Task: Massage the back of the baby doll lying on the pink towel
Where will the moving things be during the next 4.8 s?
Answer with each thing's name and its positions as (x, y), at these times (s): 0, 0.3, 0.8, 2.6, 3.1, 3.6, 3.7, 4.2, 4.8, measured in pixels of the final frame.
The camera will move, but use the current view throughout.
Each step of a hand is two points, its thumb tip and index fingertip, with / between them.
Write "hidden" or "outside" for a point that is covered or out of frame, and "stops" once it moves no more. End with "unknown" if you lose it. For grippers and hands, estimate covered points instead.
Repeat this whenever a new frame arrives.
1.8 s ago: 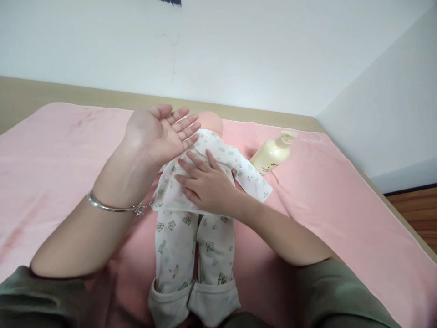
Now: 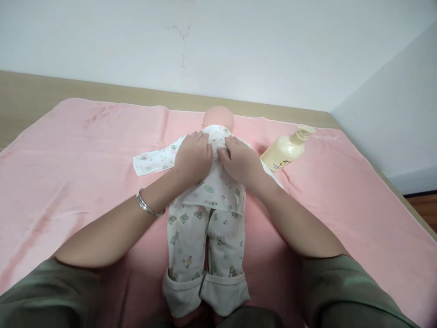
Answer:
right hand: (220, 146)/(222, 144) (224, 147)/(227, 150) (222, 142)/(225, 145) (221, 146)/(229, 135) (220, 143)/(226, 129) (221, 144)/(226, 130) (221, 144)/(226, 130) (221, 143)/(225, 130) (221, 143)/(224, 137)

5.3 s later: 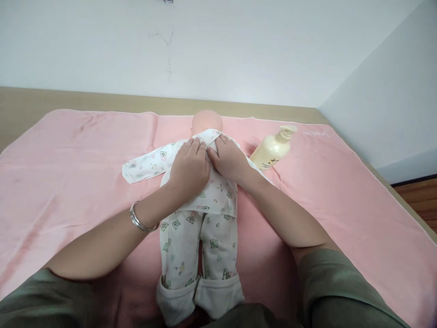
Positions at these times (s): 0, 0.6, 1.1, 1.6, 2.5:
left hand: (203, 153)/(204, 145) (203, 154)/(205, 146) (200, 148)/(202, 153) (199, 145)/(198, 152) (200, 144)/(202, 150)

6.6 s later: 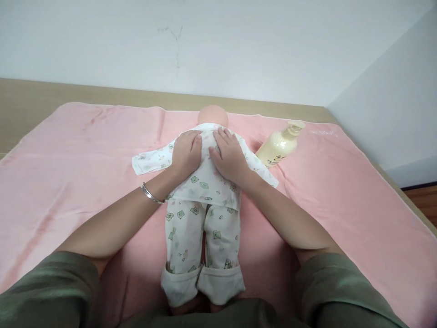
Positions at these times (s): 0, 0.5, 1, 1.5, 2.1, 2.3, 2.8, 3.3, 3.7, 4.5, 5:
left hand: (199, 135)/(206, 136) (200, 136)/(204, 136) (203, 138)/(205, 139) (203, 142)/(206, 145) (202, 139)/(205, 143) (203, 139)/(205, 138) (204, 141)/(204, 134) (204, 139)/(207, 141) (202, 138)/(206, 142) (207, 144)/(207, 133) (200, 140)/(204, 133)
right hand: (212, 146)/(212, 131) (208, 152)/(215, 137) (214, 144)/(220, 139) (212, 149)/(215, 135) (207, 156)/(211, 138) (209, 150)/(214, 133) (209, 144)/(213, 131) (212, 148)/(215, 132) (207, 153)/(213, 134) (217, 138)/(222, 130) (208, 149)/(209, 133)

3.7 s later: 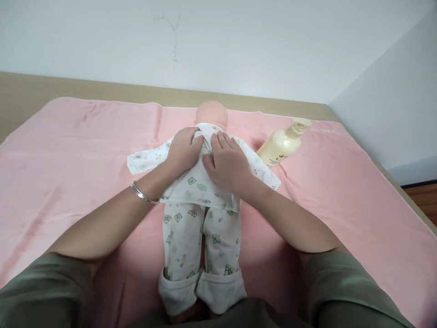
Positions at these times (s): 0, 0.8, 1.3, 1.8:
left hand: (201, 136)/(205, 141) (207, 143)/(207, 131) (199, 138)/(203, 131) (194, 134)/(191, 120)
right hand: (207, 152)/(213, 132) (217, 136)/(222, 127) (208, 148)/(208, 131) (204, 151)/(199, 129)

